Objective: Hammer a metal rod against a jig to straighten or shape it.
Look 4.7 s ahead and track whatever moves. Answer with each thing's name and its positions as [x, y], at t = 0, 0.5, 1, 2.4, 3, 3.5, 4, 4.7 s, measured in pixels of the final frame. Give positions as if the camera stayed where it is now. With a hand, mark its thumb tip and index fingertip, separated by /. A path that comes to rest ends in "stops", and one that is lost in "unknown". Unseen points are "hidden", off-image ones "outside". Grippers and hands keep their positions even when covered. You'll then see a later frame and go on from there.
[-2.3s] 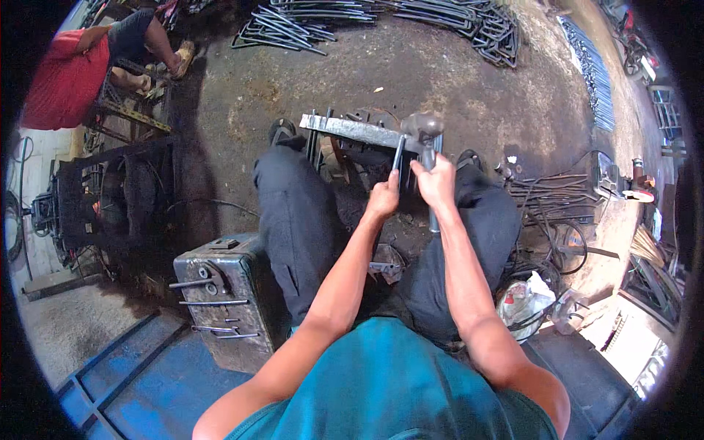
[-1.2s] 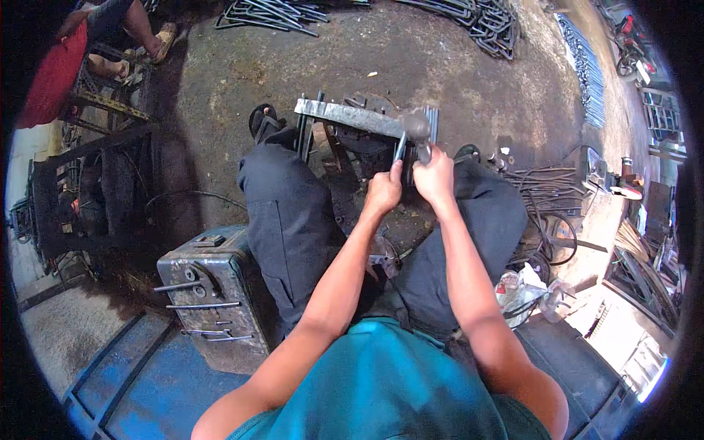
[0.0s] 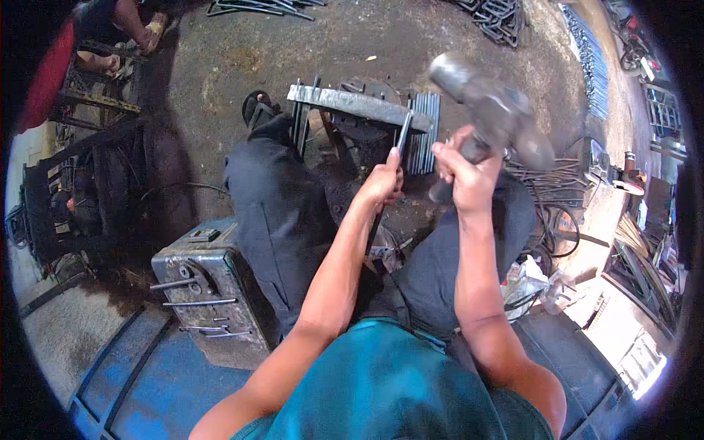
ball-peen hammer with metal handle: [484, 128] [435, 123] [421, 136] [433, 120] [510, 108] [425, 101] [415, 122] [413, 117]
straight steel rod: [399, 145] [393, 146] [388, 145] [386, 139] stops
right hand: [437, 149]/[453, 152] [419, 150]/[427, 143] [413, 149]/[420, 141] [410, 142]/[417, 134] [437, 128]/[453, 118] [411, 136]/[419, 131] [420, 149]/[420, 130] [418, 137]/[420, 123]

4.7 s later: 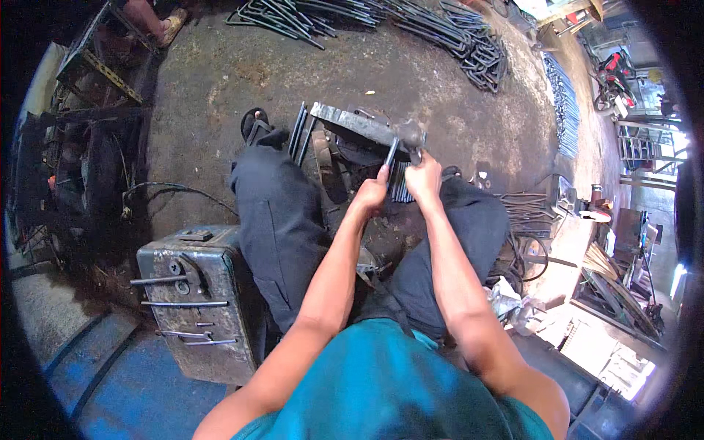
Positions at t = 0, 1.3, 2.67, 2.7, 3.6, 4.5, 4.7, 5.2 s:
ball-peen hammer with metal handle: [412, 144] [484, 124] [528, 103] [527, 107] [470, 130] [415, 138] [411, 135] [418, 158]
straight steel rod: [388, 162] [388, 160] [385, 162] [385, 162] [385, 165] [385, 164] [380, 164] [376, 154]
left hand: [384, 165]/[384, 197] [384, 165]/[384, 197] [386, 168]/[375, 187] [386, 168]/[375, 187] [385, 172]/[372, 186] [379, 168]/[370, 181] [375, 171]/[363, 184] [381, 168]/[370, 180]
right hand: [416, 160]/[418, 150] [436, 134]/[445, 135] [473, 116]/[486, 120] [471, 118]/[483, 122] [449, 139]/[454, 134] [426, 157]/[423, 146] [420, 163]/[418, 151] [402, 170]/[406, 173]

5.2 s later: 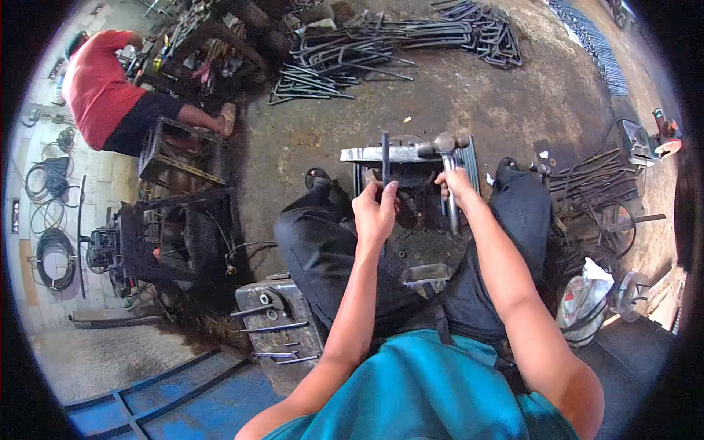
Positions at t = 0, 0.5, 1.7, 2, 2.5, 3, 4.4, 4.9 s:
ball-peen hammer with metal handle: [448, 163] [445, 162] [444, 162] [445, 166] [445, 164] [443, 163] [456, 140] [437, 152]
straight steel rod: [386, 174] [391, 173] [401, 174] [408, 175] [406, 177] [407, 176] stops
left hand: [392, 184]/[391, 196] [410, 183]/[396, 199] [398, 170]/[406, 186] [405, 174]/[414, 191] [402, 177]/[409, 196] stops
right hand: [437, 179]/[443, 180] [433, 175]/[437, 177] [451, 168]/[436, 178] [452, 172]/[439, 185] [446, 173]/[437, 177] [434, 169]/[437, 184] [423, 169]/[437, 175] [427, 180]/[438, 182]

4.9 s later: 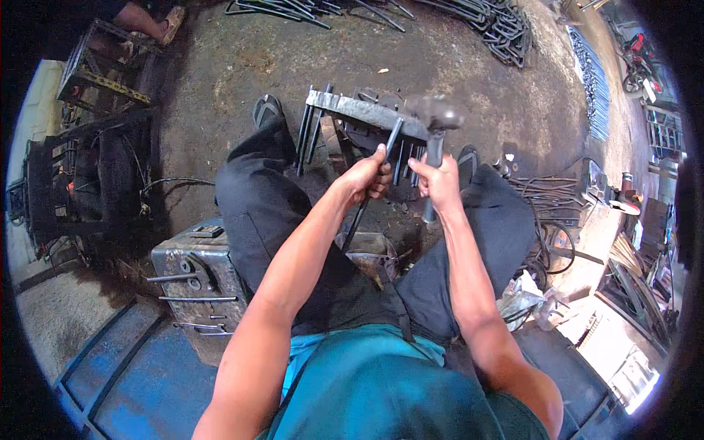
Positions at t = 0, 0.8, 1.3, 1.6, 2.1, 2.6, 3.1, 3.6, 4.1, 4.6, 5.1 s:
ball-peen hammer with metal handle: [436, 134] [454, 130] [405, 134] [427, 130] [423, 134] [481, 146] [436, 134] [435, 143] [478, 145] [439, 137] [434, 143]
right hand: [412, 161]/[425, 169] [425, 160]/[438, 171] [403, 168]/[411, 163] [406, 162]/[415, 166] [409, 165]/[420, 173] [428, 154]/[440, 168] [412, 160]/[422, 170] [414, 171]/[425, 174] [426, 159]/[438, 169] [417, 165]/[429, 170] [412, 172]/[421, 174]

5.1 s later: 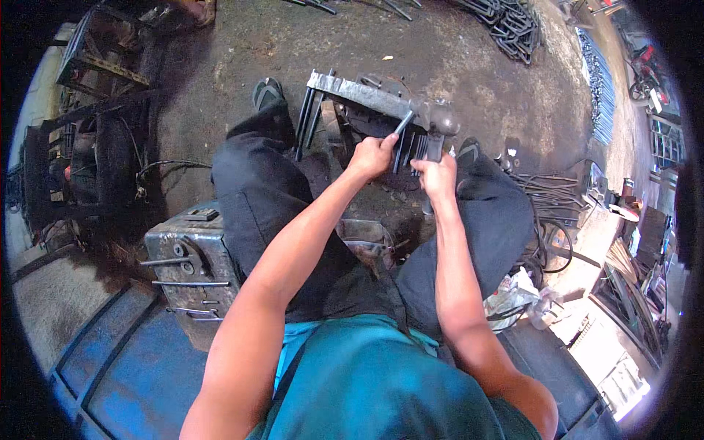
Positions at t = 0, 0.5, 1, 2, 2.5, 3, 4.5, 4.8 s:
ball-peen hammer with metal handle: [437, 132] [505, 129] [439, 131] [494, 134] [445, 137] [455, 131] [472, 128] [436, 127]
right hand: [413, 160]/[422, 163] [445, 144]/[456, 155] [421, 161]/[430, 167] [440, 149]/[452, 159] [423, 162]/[433, 167] [428, 152]/[438, 156] [430, 147]/[443, 153] [426, 158]/[432, 154]

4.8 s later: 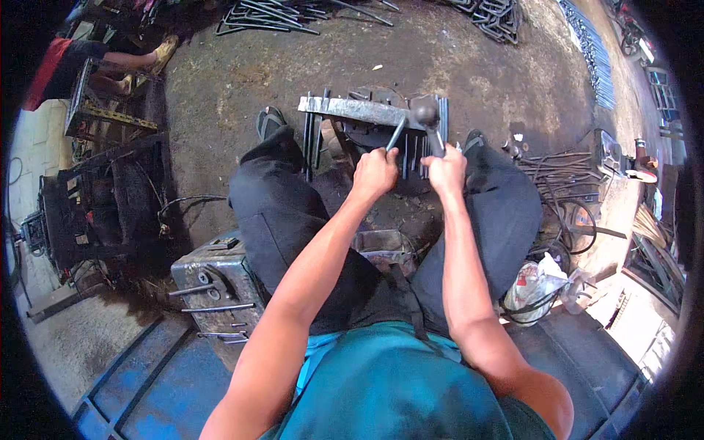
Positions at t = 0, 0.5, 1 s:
ball-peen hammer with metal handle: [430, 126] [462, 125] [433, 151]
straight steel rod: [393, 142] [394, 142] [379, 136]
left hand: [395, 148]/[385, 160] [397, 150]/[388, 162] [384, 143]/[376, 145]
right hand: [425, 159]/[431, 154] [425, 155]/[437, 158] [421, 177]/[426, 178]

